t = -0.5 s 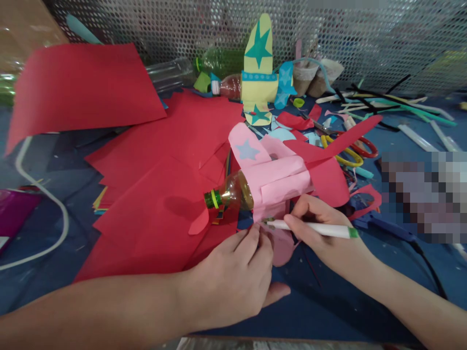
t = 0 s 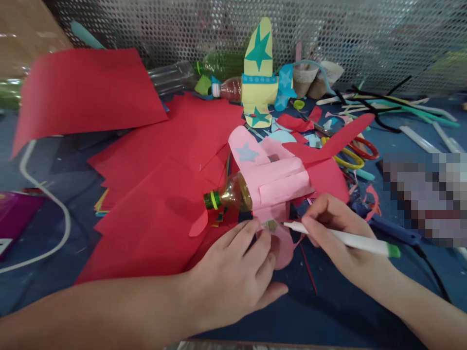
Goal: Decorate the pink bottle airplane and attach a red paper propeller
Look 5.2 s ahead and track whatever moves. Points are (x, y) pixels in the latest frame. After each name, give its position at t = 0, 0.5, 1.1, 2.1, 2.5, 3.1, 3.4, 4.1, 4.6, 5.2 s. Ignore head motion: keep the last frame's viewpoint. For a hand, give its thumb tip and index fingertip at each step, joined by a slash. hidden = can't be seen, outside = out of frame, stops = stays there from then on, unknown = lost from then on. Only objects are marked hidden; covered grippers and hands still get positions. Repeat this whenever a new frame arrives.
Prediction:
white marker with green end: (341, 239) (327, 237) (331, 236) (329, 233) (330, 236) (328, 234) (328, 233) (331, 233) stops
right hand: (301, 219)/(313, 231) (290, 222)/(306, 232) (291, 222)/(307, 232) (291, 221)/(305, 230) (293, 222)/(308, 232) (292, 222)/(307, 230) (290, 221)/(306, 230) (292, 220)/(307, 230) (296, 219)/(314, 232) (310, 213)/(308, 237)

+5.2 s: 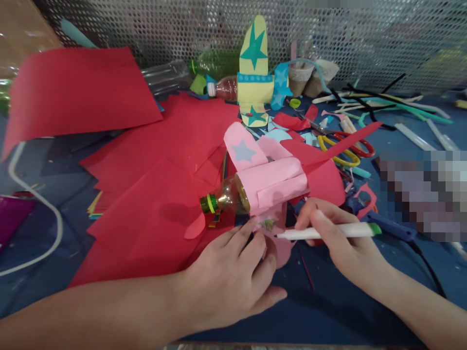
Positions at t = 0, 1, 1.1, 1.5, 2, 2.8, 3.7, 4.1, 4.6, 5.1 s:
white marker with green end: (330, 231) (318, 245) (317, 243) (318, 246) (318, 244) (319, 241) (318, 242) (320, 240) stops
left hand: (283, 288)/(270, 252) (293, 317)/(271, 257) (293, 316)/(271, 257) (292, 310)/(271, 257) (290, 308)/(271, 257) (290, 309)/(273, 256) (290, 307)/(274, 257) (290, 306)/(273, 257) (289, 303)/(273, 257) (287, 303)/(271, 258)
right hand: (307, 212)/(305, 236) (283, 232)/(298, 243) (283, 231)/(299, 242) (283, 232)/(301, 243) (283, 231)/(300, 242) (284, 230)/(301, 242) (283, 228)/(300, 240) (285, 228)/(302, 241) stops

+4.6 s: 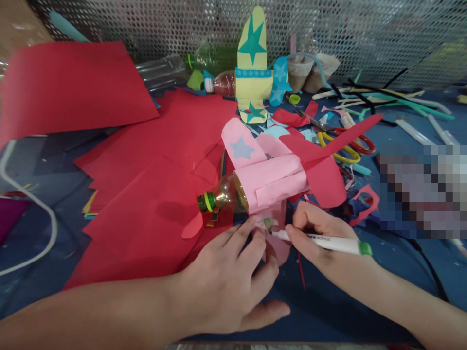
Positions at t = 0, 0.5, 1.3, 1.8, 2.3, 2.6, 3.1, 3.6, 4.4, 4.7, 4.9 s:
white marker with green end: (321, 241) (320, 239) (319, 238) (319, 239) (340, 237) (330, 235) (328, 233) stops
left hand: (288, 303)/(271, 257) (285, 302)/(269, 257) (286, 301)/(269, 257) (286, 303)/(269, 257) (286, 304)/(271, 258) (286, 298)/(271, 249) stops
right hand: (284, 227)/(302, 239) (284, 227)/(304, 239) (283, 226)/(303, 238) (283, 227)/(303, 239) (295, 214)/(304, 229) (288, 220)/(301, 226) (288, 220)/(303, 231) (288, 220)/(304, 231) (291, 219)/(307, 231) (287, 221)/(303, 231) (286, 222)/(303, 233)

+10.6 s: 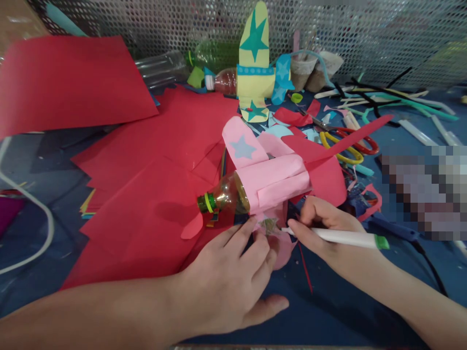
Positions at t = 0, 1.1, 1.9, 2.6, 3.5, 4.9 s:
white marker with green end: (336, 236) (340, 237) (337, 236) (332, 234) (338, 234) (385, 293)
pink bottle airplane with red tail: (269, 186) (269, 186) (269, 185) (268, 185) (268, 186) (259, 180)
left hand: (286, 297)/(272, 248) (286, 297)/(273, 248) (285, 296)/(273, 247) (286, 296)/(273, 248) (286, 295)/(272, 248) (243, 206)/(242, 158)
right hand: (289, 223)/(310, 234) (292, 222)/(315, 236) (292, 222)/(315, 236) (290, 221)/(310, 231) (293, 221)/(316, 235) (339, 262)/(334, 267)

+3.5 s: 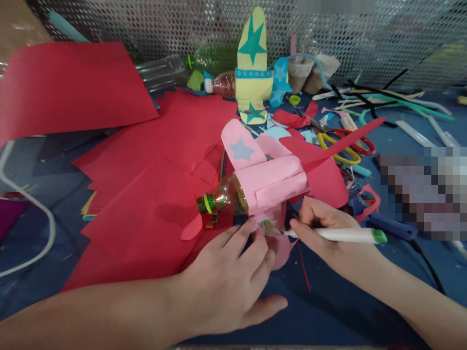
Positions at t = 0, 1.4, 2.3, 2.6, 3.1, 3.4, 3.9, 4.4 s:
white marker with green end: (336, 234) (380, 291) (362, 235) (367, 221) (322, 199) (307, 196) stops
pink bottle airplane with red tail: (267, 187) (258, 181) (242, 164) (261, 174) (258, 177) stops
left hand: (285, 295)/(271, 248) (242, 207)/(240, 160) (236, 185)/(242, 147) (252, 195)/(256, 153) (246, 198)/(253, 159) (247, 197)/(254, 157) (246, 198)/(254, 158) (250, 199)/(255, 157)
right hand: (292, 221)/(314, 235) (335, 261)/(331, 267) (334, 210)/(333, 219) (342, 194)/(340, 200) (299, 175)/(318, 197) (283, 181)/(305, 195) (278, 182)/(298, 195) (280, 186)/(299, 198)

